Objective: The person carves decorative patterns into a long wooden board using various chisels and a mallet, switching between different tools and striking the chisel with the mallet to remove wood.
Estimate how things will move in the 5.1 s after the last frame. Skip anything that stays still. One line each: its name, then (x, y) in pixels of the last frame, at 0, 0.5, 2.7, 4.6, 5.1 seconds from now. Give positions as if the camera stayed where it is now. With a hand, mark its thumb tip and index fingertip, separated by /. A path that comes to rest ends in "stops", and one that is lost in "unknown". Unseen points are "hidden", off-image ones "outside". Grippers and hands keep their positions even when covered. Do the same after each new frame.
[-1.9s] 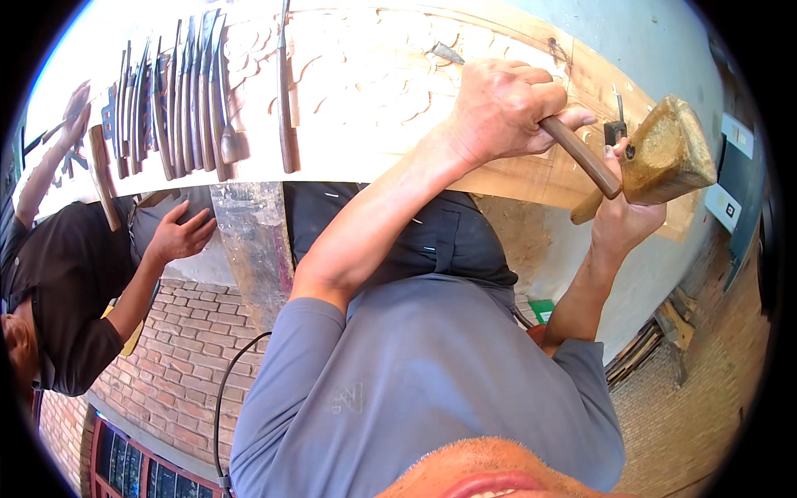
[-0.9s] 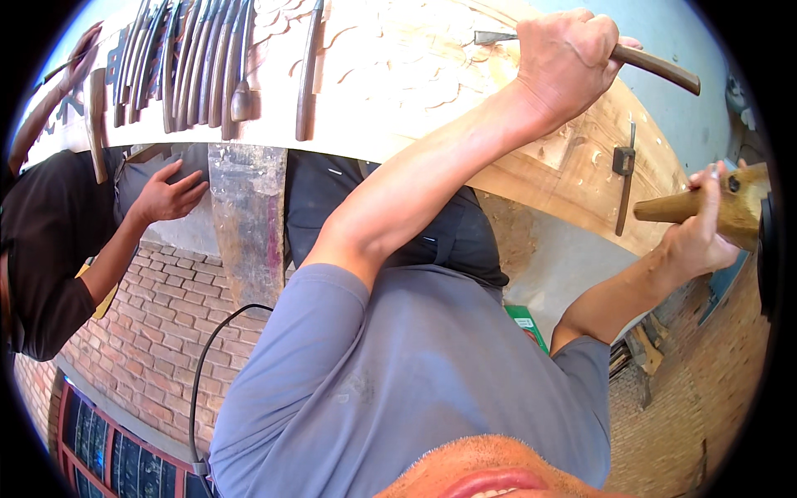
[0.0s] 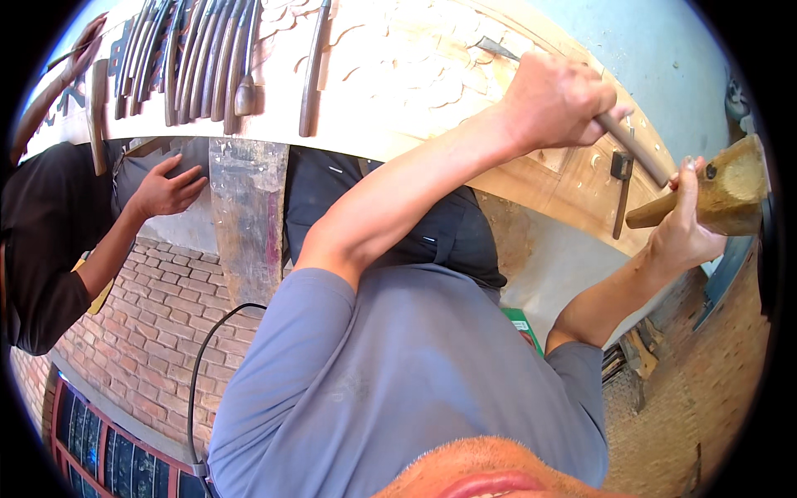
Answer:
wood-handled carving chisel: (585, 105) (573, 90) (554, 19) outside (553, 144)
wooden mallet: (716, 193) (687, 180) (740, 204) hidden (601, 131)
left hand: (624, 112)/(585, 104) (609, 95)/(569, 91) (578, 5)/(551, 22) outside (606, 145)/(563, 125)
right hand: (687, 157)/(699, 160) (644, 157)/(662, 153) unknown

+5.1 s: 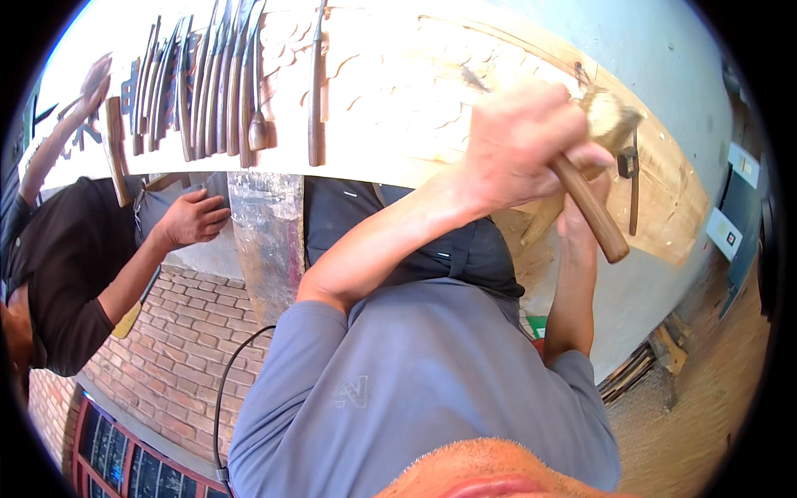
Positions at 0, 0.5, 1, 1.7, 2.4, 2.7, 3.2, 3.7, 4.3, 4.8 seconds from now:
wood-handled carving chisel: (548, 152) (270, 99) (308, 68) (344, 44) (498, 47) (425, 33) (458, 35) (486, 39) (515, 152) (518, 144)
wooden mallet: (600, 131) (552, 141) (553, 139) (553, 140) (739, 212) (724, 176) (645, 147) (728, 233) (637, 166) (647, 166)
left hand: (600, 145)/(555, 131) (215, 60)/(282, 95) (310, 10)/(337, 69) (395, 3)/(387, 59) (550, 58)/(522, 51) (448, 13)/(436, 48) outside/(442, 43) (525, 32)/(503, 46) (580, 166)/(523, 158) (570, 143)/(522, 147)
right hand: (564, 144)/(566, 140) (521, 153)/(527, 155) (521, 152)/(529, 153) (520, 152)/(528, 154) (715, 159)/(735, 138) (665, 141)/(682, 133) (586, 155)/(613, 142) unknown

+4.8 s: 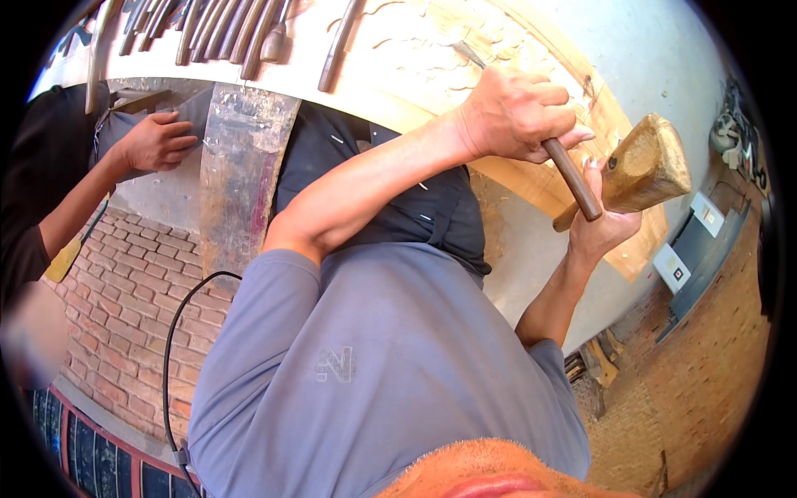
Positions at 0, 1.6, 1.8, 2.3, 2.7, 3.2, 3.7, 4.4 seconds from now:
wood-handled carving chisel: (533, 122) (560, 75) (549, 98) (518, 174) (517, 183) (523, 162) (531, 152) (537, 147)
wooden mallet: (638, 172) (709, 255) (660, 180) (573, 148) (555, 140) (563, 132) (568, 128) (572, 125)
left hand: (578, 134)/(538, 125) (598, 79)/(555, 82) (596, 106)/(550, 101) (560, 203)/(524, 172) (563, 214)/(524, 183) (569, 170)/(526, 159) (584, 156)/(537, 146) (587, 157)/(543, 148)
right hand: (592, 160)/(604, 161) (681, 196)/(705, 205) (627, 172)/(649, 174) (536, 154)/(543, 153) (522, 148)/(529, 148) (512, 151)/(534, 147) (538, 142)/(535, 150) (536, 143)/(552, 136)

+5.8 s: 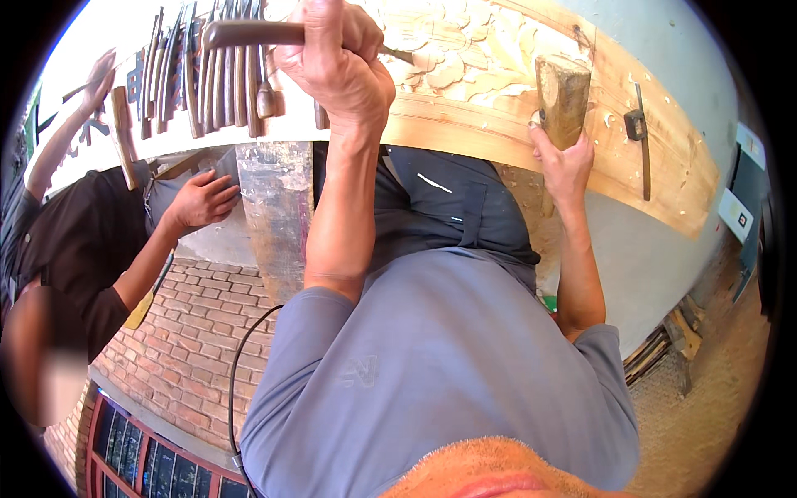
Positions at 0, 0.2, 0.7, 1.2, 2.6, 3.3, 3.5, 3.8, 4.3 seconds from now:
wood-handled carving chisel: (305, 35) (303, 36) (305, 29) (300, 33) outside outside outside (358, 4) (308, 24)
wooden mallet: (562, 106) (561, 107) (561, 105) (559, 105) outside outside outside (485, 21) (551, 65)
left hand: outside/(334, 43) outside/(315, 41) outside/(306, 30) (259, 4)/(302, 28) outside outside outside outside outside/(293, 29)

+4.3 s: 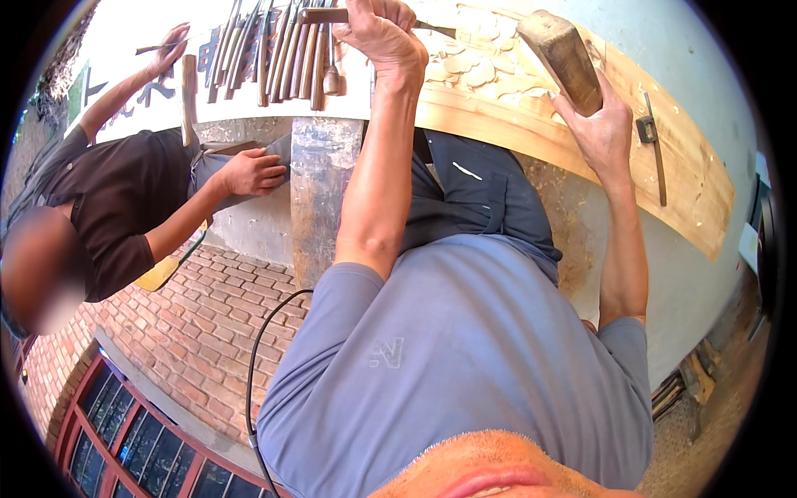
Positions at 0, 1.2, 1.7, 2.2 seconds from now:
wood-handled carving chisel: (376, 19) (447, 17) (459, 33) (462, 25)
wooden mallet: (563, 65) (545, 41) hidden hidden
left hand: outside/(364, 20) outside outside outside
right hand: (554, 92)/(570, 64) (544, 69)/(563, 44) unknown

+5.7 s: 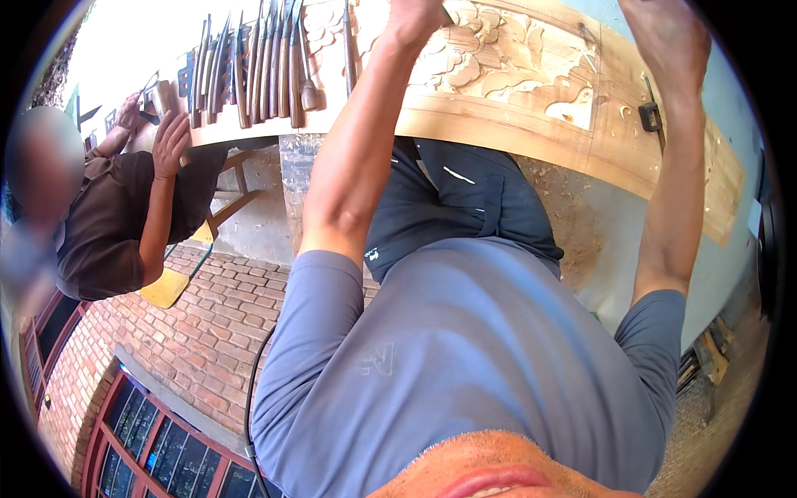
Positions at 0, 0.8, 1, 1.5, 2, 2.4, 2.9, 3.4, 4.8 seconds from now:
wood-handled carving chisel: (443, 15) (462, 139) (482, 172) (435, 127) (424, 103) (345, 58) (319, 60) stops
left hand: outside (473, 138)/(489, 114) (489, 171)/(505, 155) (450, 153)/(463, 135) (409, 118)/(403, 95) (364, 93)/(346, 81) (340, 64)/(330, 64) (310, 82)/(301, 79) (252, 101)/(249, 100)

